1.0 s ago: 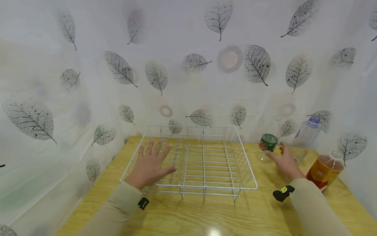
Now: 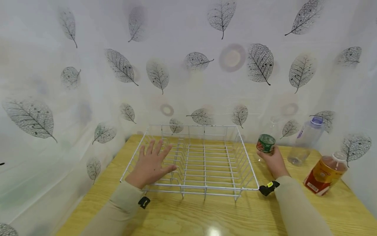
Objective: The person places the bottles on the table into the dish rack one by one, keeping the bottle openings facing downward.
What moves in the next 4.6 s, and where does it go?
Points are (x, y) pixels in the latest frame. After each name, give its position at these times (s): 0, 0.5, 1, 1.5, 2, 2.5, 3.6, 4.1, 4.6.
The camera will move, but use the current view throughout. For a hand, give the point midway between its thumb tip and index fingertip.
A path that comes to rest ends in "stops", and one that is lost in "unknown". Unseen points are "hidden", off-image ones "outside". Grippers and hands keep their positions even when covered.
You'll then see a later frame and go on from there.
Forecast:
clear plastic bottle with green label: (266, 143) (266, 145) (263, 139) (257, 138) (245, 139) (231, 142) (211, 158) (208, 161) (207, 161)
right hand: (264, 147) (264, 149) (263, 144) (260, 142) (247, 143) (234, 146) (216, 158) (212, 161) (211, 162)

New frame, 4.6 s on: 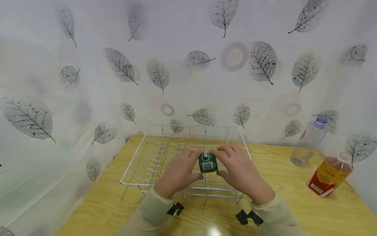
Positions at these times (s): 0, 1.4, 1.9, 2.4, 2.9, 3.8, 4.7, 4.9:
clear plastic bottle with green label: (209, 163) (209, 151) (217, 154) (221, 157) (223, 158) (233, 154) stops
left hand: (204, 165) (204, 157) (213, 161) (218, 165) (221, 165) (203, 158) (170, 157) (163, 156)
right hand: (213, 163) (232, 138) (228, 141) (225, 145) (225, 145) (235, 138) stops

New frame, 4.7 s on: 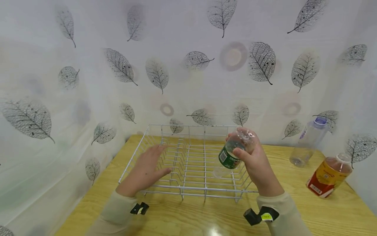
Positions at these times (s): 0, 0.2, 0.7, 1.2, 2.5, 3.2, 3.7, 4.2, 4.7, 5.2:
clear plastic bottle with green label: (233, 153) (233, 154) (234, 154) (234, 154) (229, 148) (216, 137) (208, 127) (203, 122) (199, 124) (197, 125)
left hand: (169, 157) (162, 156) (145, 154) (136, 152) (134, 156) stops
right hand: (234, 138) (234, 138) (236, 137) (237, 138) (234, 132) (218, 121) (208, 111) (202, 106) (199, 107) (197, 110)

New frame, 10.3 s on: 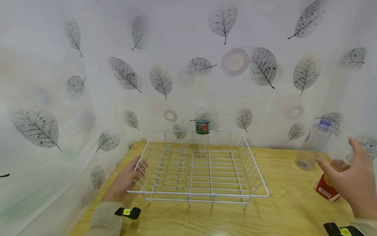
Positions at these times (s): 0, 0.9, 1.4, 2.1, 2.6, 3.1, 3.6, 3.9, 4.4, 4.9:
iced tea bottle with red and yellow label: (336, 179) (336, 179) (337, 178) (335, 177) (333, 177) (329, 176) (318, 171) (312, 168) (301, 166) (288, 160)
left hand: (139, 163) (140, 164) (140, 163) (140, 163) (140, 163) (140, 163) (139, 158) (138, 154) (142, 150) (159, 150)
right hand: (336, 149) (352, 173) (339, 171) (329, 173) (328, 175) (319, 174) (309, 170) (304, 170) (295, 165) (283, 161)

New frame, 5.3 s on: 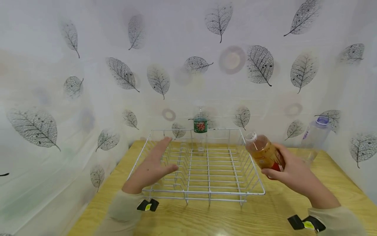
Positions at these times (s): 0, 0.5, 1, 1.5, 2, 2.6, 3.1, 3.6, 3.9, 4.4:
iced tea bottle with red and yellow label: (266, 155) (242, 158) (223, 162) (214, 164) (213, 166) (213, 167) (212, 167) (211, 161) (210, 158) (208, 150)
left hand: (174, 151) (192, 157) (207, 162) (214, 167) (213, 168) (213, 170) (213, 170) (208, 164) (209, 162) (206, 155)
right hand: (265, 157) (242, 161) (229, 163) (218, 167) (215, 168) (214, 169) (212, 168) (214, 159) (218, 151) (227, 143)

